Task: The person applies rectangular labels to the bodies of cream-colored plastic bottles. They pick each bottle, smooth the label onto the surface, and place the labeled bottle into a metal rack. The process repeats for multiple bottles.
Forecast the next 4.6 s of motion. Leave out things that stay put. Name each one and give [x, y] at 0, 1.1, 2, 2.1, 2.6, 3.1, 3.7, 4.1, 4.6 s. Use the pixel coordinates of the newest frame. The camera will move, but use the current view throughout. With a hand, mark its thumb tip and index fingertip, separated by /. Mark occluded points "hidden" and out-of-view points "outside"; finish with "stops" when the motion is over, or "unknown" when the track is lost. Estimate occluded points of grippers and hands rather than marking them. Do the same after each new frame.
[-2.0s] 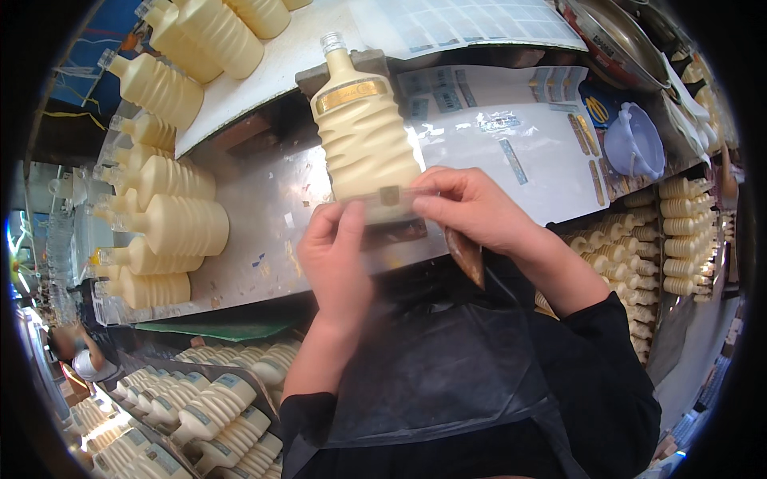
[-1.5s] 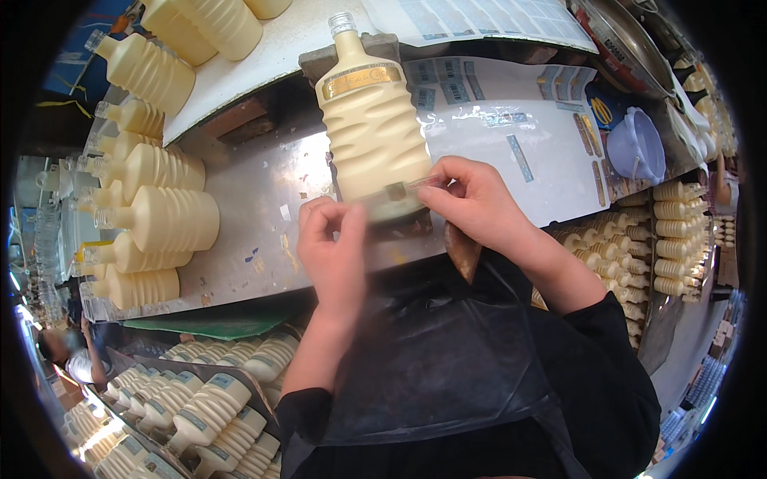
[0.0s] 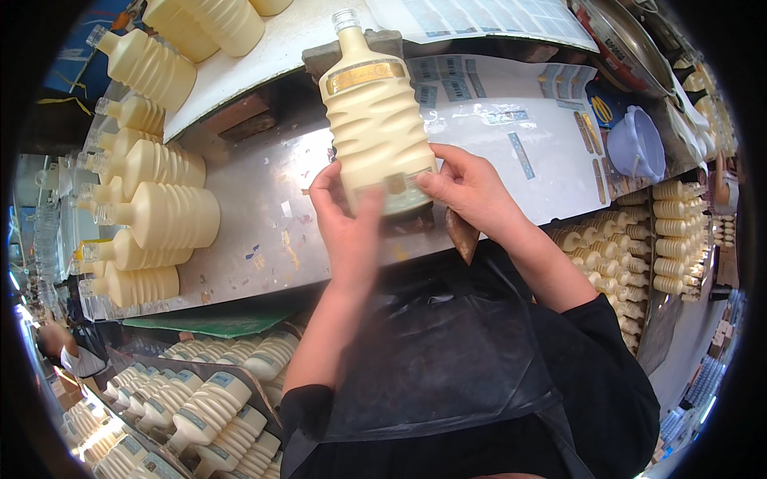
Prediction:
brown flat scraper: [461, 236] [461, 230] [480, 254] [476, 259] [471, 258] [459, 234] [470, 231] [473, 227] [460, 234]
wide blue-grey label with gold emblem: [392, 186] [391, 185] [383, 186] [376, 186] [376, 188] [389, 185] stops
left hand: [376, 185]/[338, 164] [344, 188]/[337, 164] [378, 209]/[336, 169] [372, 210]/[332, 170] [369, 210]/[326, 170] [355, 187]/[340, 165] [393, 218]/[340, 167] [393, 212]/[343, 168] [363, 187]/[342, 168]
right hand: [418, 179]/[418, 153] [425, 165]/[414, 148] [449, 193]/[422, 165] [446, 196]/[418, 165] [442, 192]/[412, 167] [413, 179]/[409, 162] [432, 167]/[417, 158] [437, 163]/[420, 159] [417, 180]/[414, 156]

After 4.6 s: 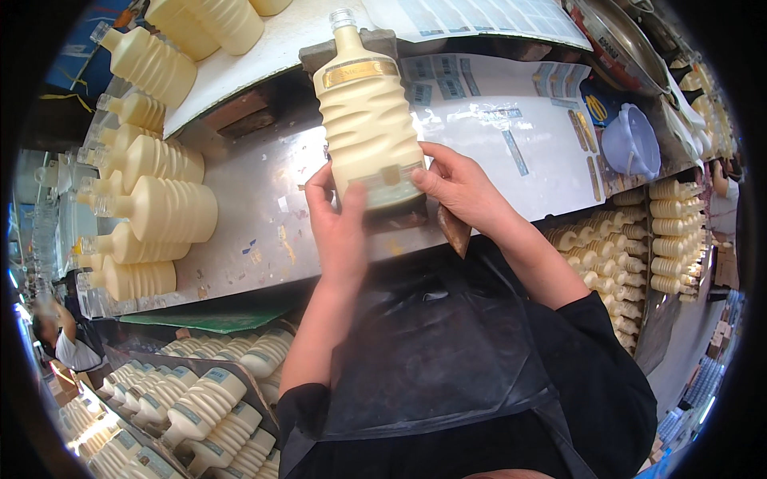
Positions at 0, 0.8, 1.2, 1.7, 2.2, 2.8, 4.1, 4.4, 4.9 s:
brown flat scraper: [454, 229] [417, 143] [421, 157] [441, 164] [415, 157] hidden [411, 208] [439, 196] [437, 180]
wide blue-grey label with gold emblem: [387, 178] [388, 179] [383, 179] [380, 181] [389, 180] [397, 173] [370, 185] [384, 178] [383, 177]
left hand: [358, 181]/[338, 163] [355, 181]/[331, 161] [343, 181]/[331, 160] [345, 180]/[330, 160] [353, 179]/[338, 163] [332, 181]/[342, 160] [340, 173]/[329, 154] stops
right hand: [411, 175]/[408, 152] [424, 167]/[421, 142] [425, 167]/[431, 135] [441, 167]/[448, 138] [426, 158]/[421, 132] [397, 227]/[387, 215] [419, 187]/[423, 170] [444, 176]/[449, 166] [443, 161]/[442, 148]

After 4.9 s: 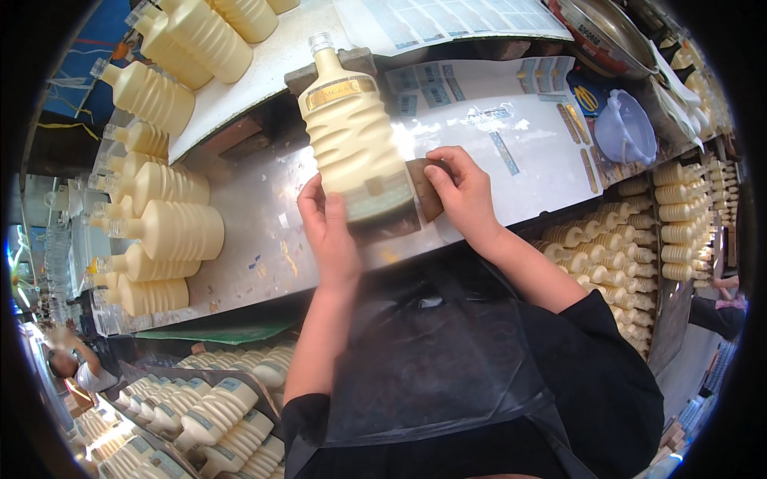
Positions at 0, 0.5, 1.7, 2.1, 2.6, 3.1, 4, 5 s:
brown flat scraper: [427, 188] [395, 228] [429, 198] [423, 113] [412, 113] [494, 226] hidden [456, 144]
narrow blue patterned label: [505, 153] [505, 153] [505, 153] [505, 153] [505, 153] [505, 153] [516, 185] [380, 108]
left hand: [331, 192]/[325, 174] [366, 215]/[324, 175] [366, 212]/[327, 179] [374, 210]/[339, 175] [370, 208]/[384, 175] [367, 206]/[330, 160] [454, 218]/[462, 210] [355, 107]/[358, 109]
right hand: [430, 169]/[429, 156] [419, 229]/[414, 225] [433, 179]/[433, 177] [432, 96]/[422, 83] [419, 90]/[404, 90] [479, 176]/[477, 170] [520, 235]/[515, 202] [434, 114]/[403, 101]

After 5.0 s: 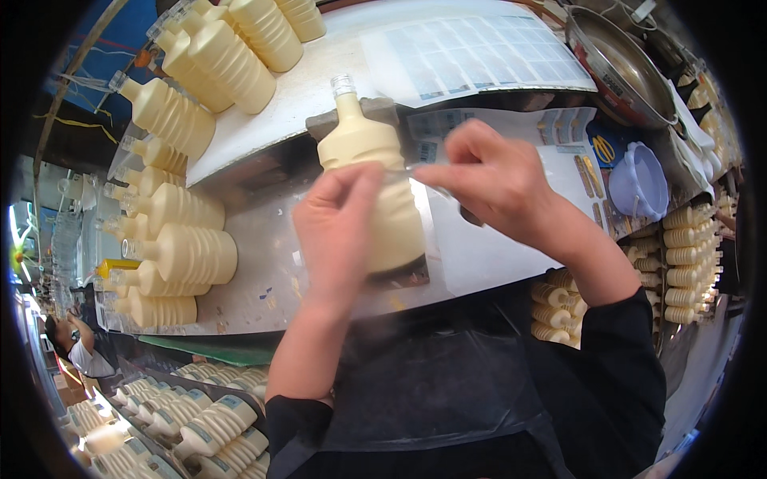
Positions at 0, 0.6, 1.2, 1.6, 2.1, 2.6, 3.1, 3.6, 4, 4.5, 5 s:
brown flat scraper: [470, 214] [426, 177] [420, 170] [418, 170] [451, 180] [427, 198] [424, 202] [425, 200] [423, 205] [429, 196] [449, 207]
narrow blue patterned label: [398, 175] [353, 149] [357, 148] [353, 151] [362, 153] [362, 150] [359, 153] [359, 153] [359, 156] [363, 153] [369, 152]
left hand: [374, 167]/[377, 167] [327, 139]/[330, 140] [339, 142]/[336, 139] [330, 147]/[332, 141] [321, 145]/[332, 141] [346, 141]/[341, 144] [326, 144]/[343, 143] [305, 153]/[333, 146] [328, 153]/[332, 147] [312, 156]/[327, 146] [351, 180]/[330, 160]
right hand: [451, 179]/[422, 168] [397, 147]/[375, 145] [398, 143]/[379, 142] [397, 144]/[371, 141] [421, 136]/[410, 125] [376, 141]/[383, 137] [375, 142]/[386, 138] [386, 128]/[381, 136] [379, 142]/[383, 140] [394, 128]/[386, 134] [411, 147]/[400, 146]

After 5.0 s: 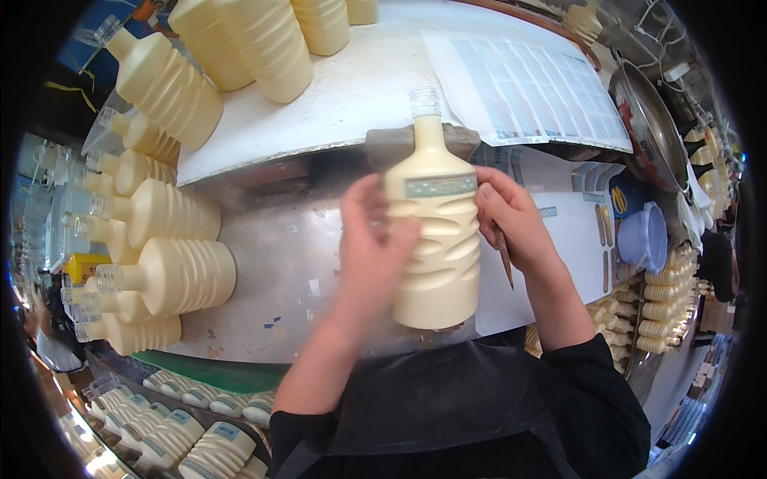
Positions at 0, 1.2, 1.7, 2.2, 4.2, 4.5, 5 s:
brown flat scraper: [505, 256] [483, 248] [507, 268] [503, 293] [482, 251] [498, 207] [449, 138]
narrow blue patterned label: [440, 186] [428, 187] [442, 185] [422, 187] stops
left hand: [413, 214]/[378, 178] [396, 175]/[393, 166] [439, 238]/[386, 182] [411, 229]/[395, 175] [371, 174]/[382, 164] [352, 169]/[379, 161] [390, 180]/[380, 166]
right hand: [478, 185]/[458, 177] [447, 183]/[455, 161] [479, 201]/[454, 190] [481, 218]/[458, 180] [450, 170]/[443, 166] [504, 148]/[477, 146] [461, 132]/[465, 99]

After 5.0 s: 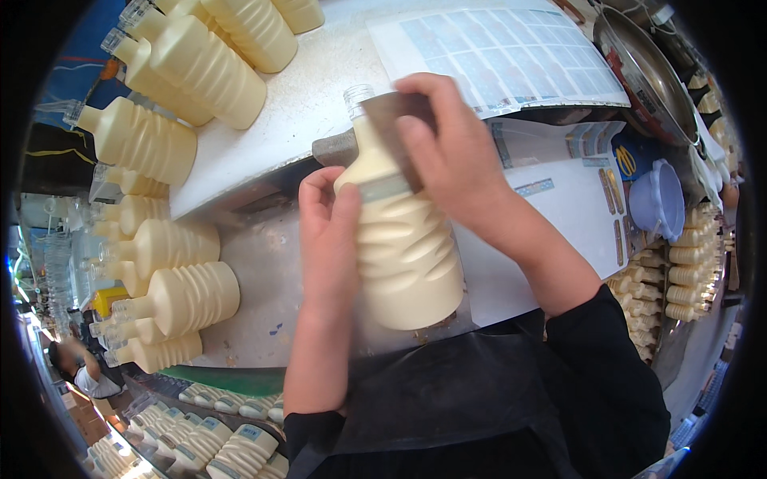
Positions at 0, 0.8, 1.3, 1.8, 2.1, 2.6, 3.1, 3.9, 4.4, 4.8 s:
cream ribbed bottle: [398, 224] [393, 232] [403, 224] [401, 222] [403, 223] [399, 224] [396, 224] [399, 225] [400, 225] [397, 241]
brown flat scraper: [395, 132] [357, 122] [394, 133] [434, 125] [464, 161] [464, 224] [461, 225] [454, 232] [466, 240] [466, 272]
narrow blue patterned label: [383, 188] [368, 190] [395, 181] [390, 182] [393, 182] [388, 184] [382, 188] [387, 188] [390, 182] [387, 216]
left hand: [349, 185]/[343, 171] [337, 184]/[351, 169] [359, 175]/[352, 167] [337, 179]/[348, 170] [352, 174]/[344, 162] [372, 174]/[339, 156] [340, 176]/[346, 165] [339, 177]/[357, 166] [337, 179]/[352, 159] [322, 206]/[341, 173]
right hand: [407, 123]/[405, 86] [383, 133]/[367, 91] [410, 124]/[395, 86] [440, 127]/[442, 86] [461, 129]/[446, 128] [413, 148]/[401, 178] [412, 159]/[389, 167] [409, 162]/[388, 159] [436, 172]/[428, 156] [444, 204]/[441, 191]

